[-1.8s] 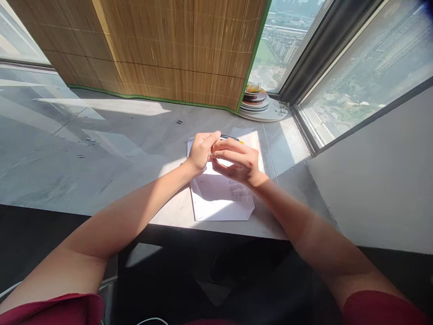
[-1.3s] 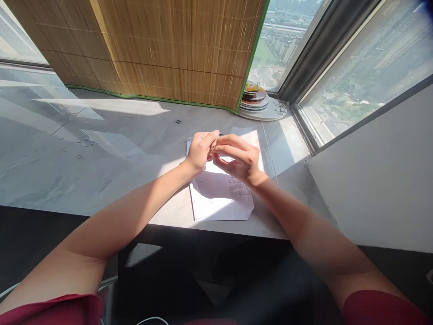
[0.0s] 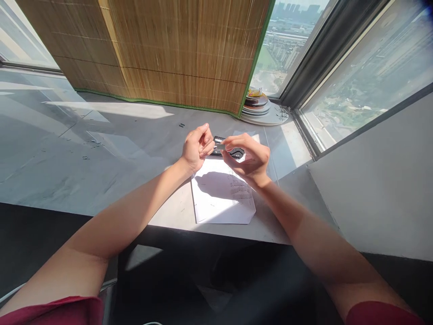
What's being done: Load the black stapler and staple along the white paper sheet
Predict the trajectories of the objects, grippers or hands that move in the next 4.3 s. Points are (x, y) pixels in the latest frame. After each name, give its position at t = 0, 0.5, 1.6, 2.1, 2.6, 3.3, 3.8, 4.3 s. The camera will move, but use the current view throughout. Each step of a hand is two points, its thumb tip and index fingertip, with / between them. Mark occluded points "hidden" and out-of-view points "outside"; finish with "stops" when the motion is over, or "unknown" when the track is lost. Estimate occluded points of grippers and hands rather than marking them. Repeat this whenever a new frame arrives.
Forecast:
black stapler: (227, 149) (227, 149) (232, 146) (234, 146) (236, 146) stops
short staple strip: (223, 144) (259, 134) (264, 138) stops
silver staple strip: (208, 137) hidden (185, 132) (192, 129) (205, 139) (204, 143) (204, 143) hidden
left hand: (208, 117)/(202, 139) (183, 134)/(189, 131) (185, 134)/(189, 133) (195, 131)/(198, 129) (206, 136)/(209, 141) (203, 141)/(206, 145) (204, 144)/(208, 146) (206, 144)/(208, 148)
right hand: (225, 150)/(223, 150) (260, 136)/(257, 135) (227, 152)/(223, 140) (227, 152)/(224, 141) (228, 152)/(224, 143) stops

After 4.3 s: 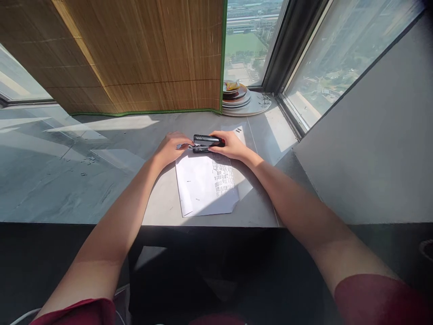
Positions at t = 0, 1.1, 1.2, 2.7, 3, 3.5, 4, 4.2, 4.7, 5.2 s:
black stapler: (207, 144) (210, 142) (210, 142) (212, 142) (211, 144) (211, 145) (235, 131) (263, 154) (268, 181) (264, 186)
left hand: (189, 145)/(193, 148) (189, 143)/(192, 144) (188, 143)/(191, 143) (197, 145)/(193, 143) (199, 148)/(195, 145) (201, 149)/(194, 146) (212, 159)/(215, 157) (222, 173)/(230, 174) (228, 207)/(247, 198) (230, 210)/(249, 202)
right hand: (211, 148)/(207, 143) (213, 147)/(210, 140) (213, 147)/(210, 140) (213, 147)/(211, 138) (212, 149)/(210, 138) (210, 150)/(209, 140) (234, 136)/(236, 130) (258, 155)/(260, 147) (271, 183)/(259, 170) (270, 188)/(252, 174)

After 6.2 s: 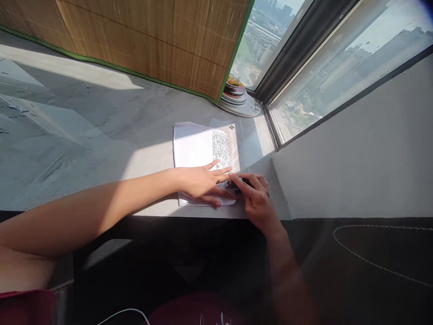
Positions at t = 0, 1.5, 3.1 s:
black stapler: (242, 184) (207, 149) (163, 145)
left hand: (220, 206)/(235, 199) (189, 108)/(181, 131) (37, 32)/(68, 89)
right hand: (246, 188)/(228, 174) (213, 156)/(208, 133) (163, 116)/(170, 106)

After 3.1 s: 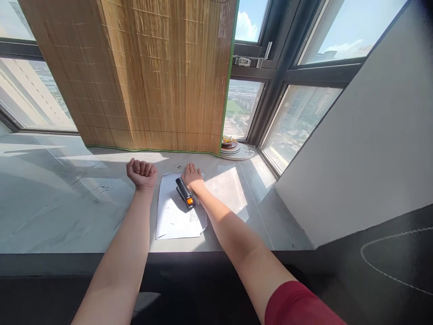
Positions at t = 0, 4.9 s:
left hand: (133, 153)/(137, 171) (196, 181)/(200, 184)

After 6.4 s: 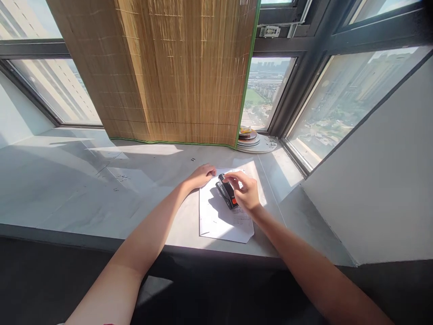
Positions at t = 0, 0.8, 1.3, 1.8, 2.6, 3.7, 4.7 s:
black stapler: (227, 191) (228, 181) (229, 180) (230, 178) (233, 174) (230, 172) (234, 178)
silver staple strip: hidden hidden hidden hidden hidden (212, 167) (205, 158)
left hand: (210, 175)/(214, 177) (211, 174)/(214, 177) (212, 175)/(214, 177) (207, 169)/(211, 169) (208, 157)/(208, 161) (214, 158)/(214, 170) (207, 155)/(208, 158)
right hand: (229, 177)/(224, 178) (232, 182)/(228, 176) (247, 175)/(242, 176) unknown

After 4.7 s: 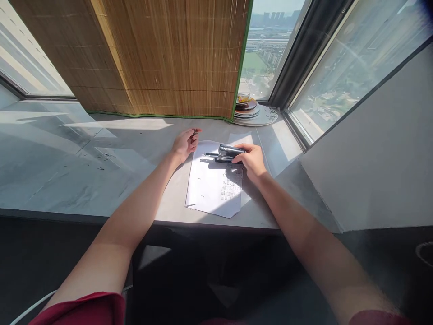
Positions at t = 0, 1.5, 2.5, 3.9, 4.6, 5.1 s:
silver staple strip: (196, 132) (185, 134) (187, 139) (208, 155) stops
left hand: (198, 129)/(200, 132) (188, 134)/(191, 132) (185, 143)/(191, 140) (211, 154)/(210, 152) (206, 157)/(206, 156) (205, 146)/(204, 153)
right hand: (232, 156)/(232, 151) (255, 141)/(252, 140) (258, 140)/(254, 137) (226, 160)/(224, 150) stops

